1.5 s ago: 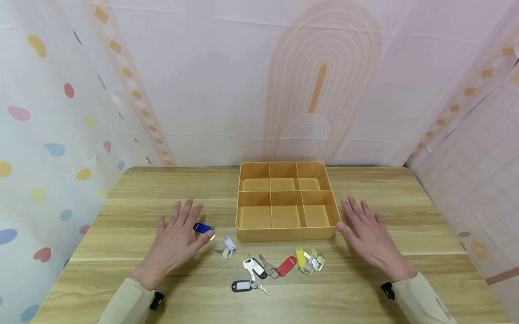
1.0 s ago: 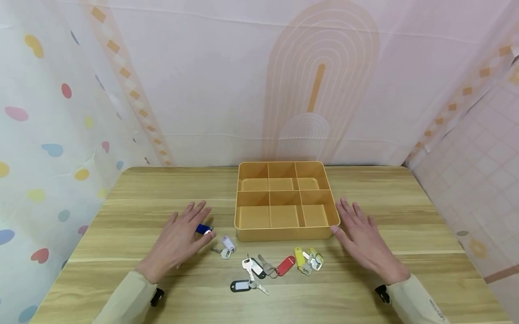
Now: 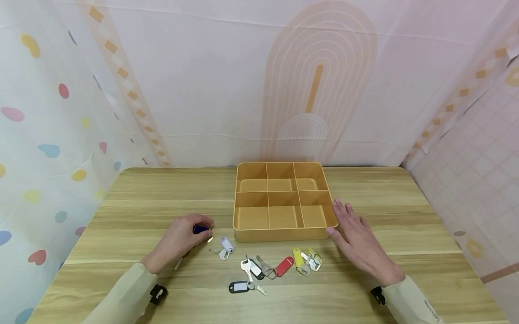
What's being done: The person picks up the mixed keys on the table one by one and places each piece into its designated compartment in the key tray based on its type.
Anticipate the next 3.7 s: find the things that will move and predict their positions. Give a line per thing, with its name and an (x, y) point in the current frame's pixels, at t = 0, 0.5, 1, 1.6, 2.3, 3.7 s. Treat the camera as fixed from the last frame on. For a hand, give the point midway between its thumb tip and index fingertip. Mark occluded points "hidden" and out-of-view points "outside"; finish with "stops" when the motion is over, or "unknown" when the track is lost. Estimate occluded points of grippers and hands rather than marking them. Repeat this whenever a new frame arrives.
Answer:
key with blue tag: (202, 231) (202, 232) (203, 229) (214, 228) (225, 224) (248, 214)
left hand: (202, 227) (202, 229) (198, 224) (199, 220) (212, 214) (237, 206)

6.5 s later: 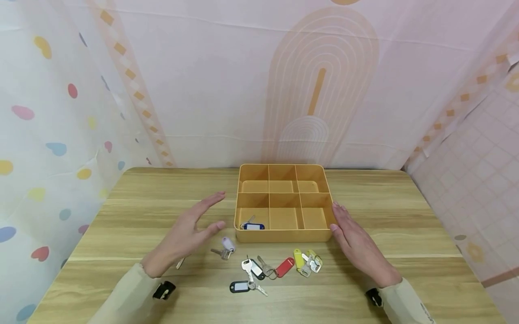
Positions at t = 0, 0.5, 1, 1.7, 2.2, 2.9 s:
key with pink tag: (181, 261) (181, 261) (181, 261) (181, 261) (188, 248) (187, 249)

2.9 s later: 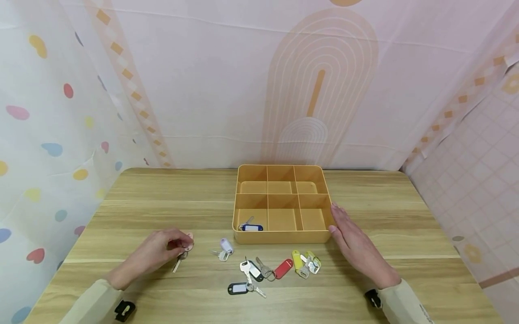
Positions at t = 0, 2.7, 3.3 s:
key with pink tag: (185, 251) (226, 235) (248, 231)
left hand: (179, 246) (214, 228) (235, 222)

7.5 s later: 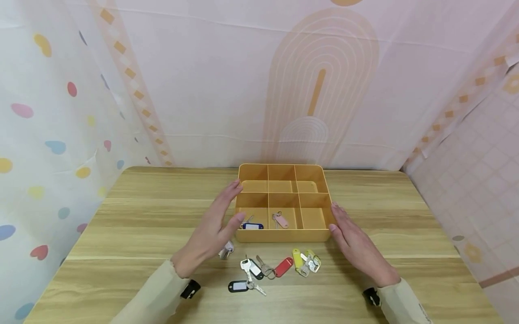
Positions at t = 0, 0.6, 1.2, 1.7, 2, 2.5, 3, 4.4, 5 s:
left hand: (232, 197) (210, 215) (213, 227) (218, 240) (222, 245) (221, 251) (220, 252) (222, 243) (226, 241)

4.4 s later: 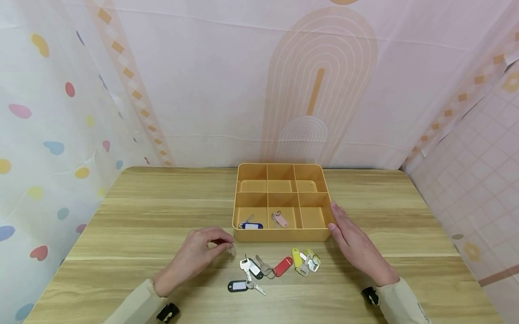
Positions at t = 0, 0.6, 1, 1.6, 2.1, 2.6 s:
key with lavender tag: (232, 249) (236, 248) (238, 244) (242, 235) (244, 219) (245, 193)
left hand: (222, 243) (225, 241) (226, 236) (229, 228) (233, 213) (233, 187)

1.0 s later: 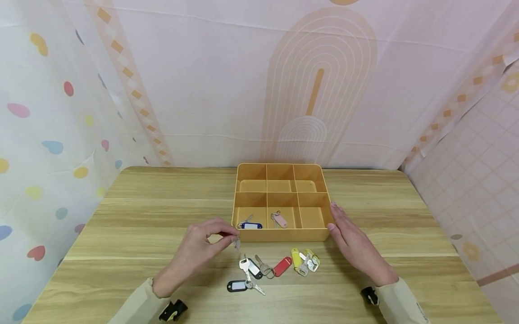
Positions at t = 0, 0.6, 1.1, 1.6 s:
key with lavender tag: (238, 244) (241, 235) (244, 219) (244, 193)
left hand: (226, 236) (229, 227) (233, 213) (232, 186)

